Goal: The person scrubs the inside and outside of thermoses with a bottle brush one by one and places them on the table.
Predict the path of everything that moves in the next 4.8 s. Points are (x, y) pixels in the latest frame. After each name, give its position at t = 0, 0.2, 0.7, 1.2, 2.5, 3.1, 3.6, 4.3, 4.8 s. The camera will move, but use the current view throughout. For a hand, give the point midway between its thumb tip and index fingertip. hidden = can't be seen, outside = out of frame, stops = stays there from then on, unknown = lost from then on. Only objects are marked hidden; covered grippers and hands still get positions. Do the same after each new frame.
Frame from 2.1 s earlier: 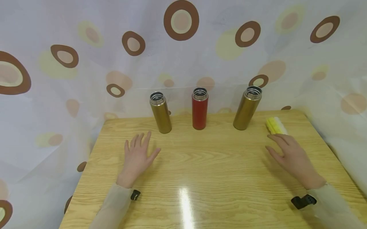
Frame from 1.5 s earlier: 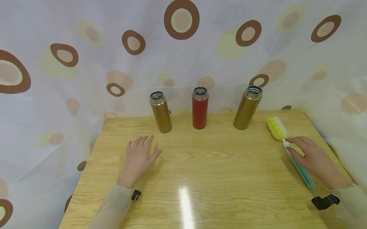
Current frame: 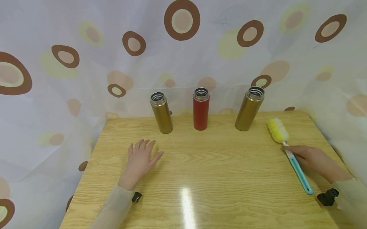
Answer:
bottle brush with yellow sponge head and turquoise handle: (289, 153) (288, 153) (292, 153) (295, 149) (289, 145) (284, 140) (270, 137) (259, 137) (254, 140)
left hand: (164, 146) (164, 146) (164, 146) (164, 147) (169, 147) (175, 149) (178, 150) (172, 139) (164, 118)
right hand: (286, 150) (287, 151) (287, 149) (295, 145) (287, 141) (282, 138) (274, 132) (267, 131) (265, 130)

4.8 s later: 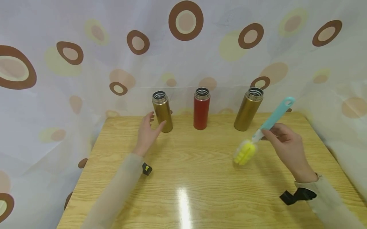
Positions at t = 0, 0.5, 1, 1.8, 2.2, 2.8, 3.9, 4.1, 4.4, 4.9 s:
bottle brush with yellow sponge head and turquoise handle: (262, 132) (257, 132) (255, 133) (256, 133) (256, 133) (256, 120) (262, 96) (254, 96) (249, 97) (242, 96)
gold thermos: (163, 113) (163, 113) (164, 113) (177, 123) (186, 131) (197, 142) (204, 148) stops
left hand: (165, 117) (168, 109) (169, 108) (183, 119) (192, 126) (203, 138) (211, 144) (210, 142) stops
right hand: (264, 129) (260, 130) (258, 129) (259, 126) (261, 126) (264, 113) (280, 83) (268, 85) (263, 86) (253, 86)

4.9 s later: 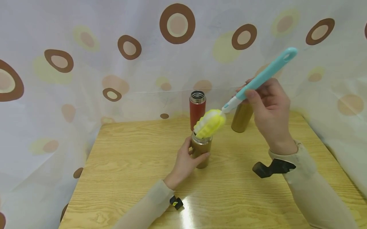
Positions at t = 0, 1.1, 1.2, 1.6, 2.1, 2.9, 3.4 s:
bottle brush with yellow sponge head and turquoise handle: (237, 99) (218, 105) (216, 106) (214, 110) (212, 112) (209, 114) (210, 116)
right hand: (248, 88) (223, 98) (221, 100) (219, 104) (218, 105) (214, 96) (216, 99)

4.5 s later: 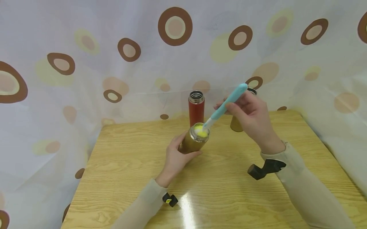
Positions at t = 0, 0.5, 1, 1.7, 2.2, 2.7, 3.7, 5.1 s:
bottle brush with yellow sponge head and turquoise handle: (214, 118) (206, 129) (214, 124) (204, 133) (204, 134) (207, 130) (208, 131) (210, 131)
gold thermos: (193, 141) (194, 139) (189, 140) (188, 142) (187, 143) stops
left hand: (200, 140) (201, 138) (196, 139) (195, 140) (194, 142) (191, 142) stops
right hand: (228, 105) (221, 117) (236, 110) (222, 122) (228, 119) (235, 111) (237, 114) (240, 113)

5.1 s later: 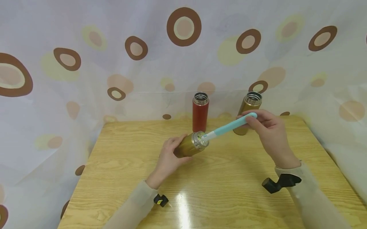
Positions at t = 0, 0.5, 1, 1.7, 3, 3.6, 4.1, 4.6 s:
bottle brush with yellow sponge head and turquoise handle: (215, 134) (208, 139) (213, 135) (209, 137) (210, 138) (217, 135) (212, 138) (211, 139)
right hand: (246, 117) (232, 126) (243, 119) (235, 124) (235, 124) (247, 118) (240, 122) (237, 123)

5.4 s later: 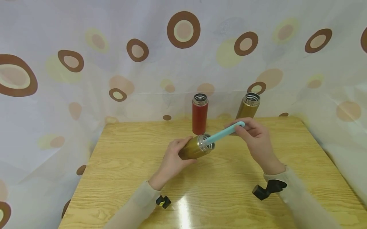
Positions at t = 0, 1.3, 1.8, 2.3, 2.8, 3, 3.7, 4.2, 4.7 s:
bottle brush with yellow sponge head and turquoise handle: (209, 141) (209, 141) (215, 138) (210, 140) (210, 140) (217, 136) (210, 141) (218, 135) (210, 141)
right hand: (236, 125) (234, 127) (245, 121) (239, 124) (239, 124) (247, 119) (233, 128) (249, 117) (233, 128)

